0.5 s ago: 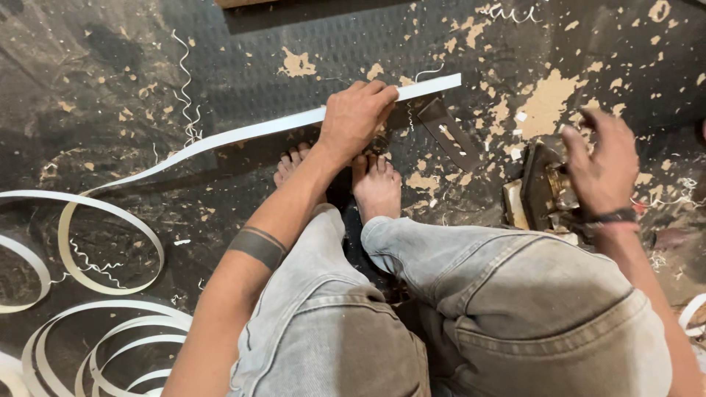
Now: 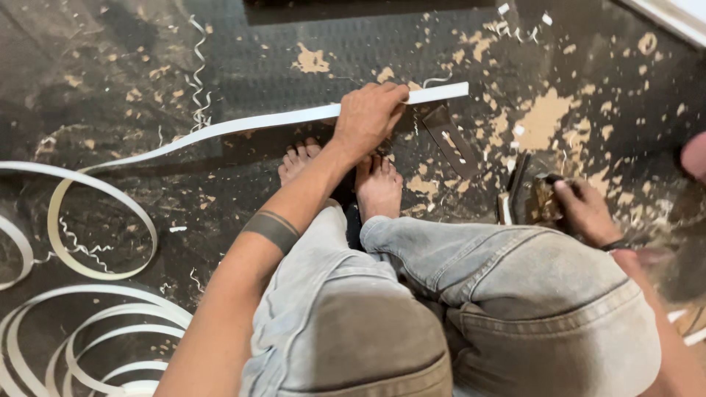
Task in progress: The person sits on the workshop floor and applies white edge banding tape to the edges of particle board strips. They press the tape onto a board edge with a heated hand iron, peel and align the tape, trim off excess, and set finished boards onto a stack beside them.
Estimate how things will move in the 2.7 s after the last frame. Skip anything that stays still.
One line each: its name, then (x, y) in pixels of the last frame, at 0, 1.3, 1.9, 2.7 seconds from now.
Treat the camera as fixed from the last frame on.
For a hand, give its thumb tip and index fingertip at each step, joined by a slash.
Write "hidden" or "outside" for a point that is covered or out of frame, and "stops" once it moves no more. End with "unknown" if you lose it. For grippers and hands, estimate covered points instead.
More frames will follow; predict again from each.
dark worn hand iron: (537, 196) (409, 96) (459, 95) (444, 91)
left hand: (405, 106)/(403, 98) (342, 112)/(337, 107) (342, 114)/(336, 110) (298, 125)/(290, 121)
right hand: (558, 183)/(556, 191) (406, 53)/(420, 63) (469, 46)/(478, 45) (453, 53)/(457, 52)

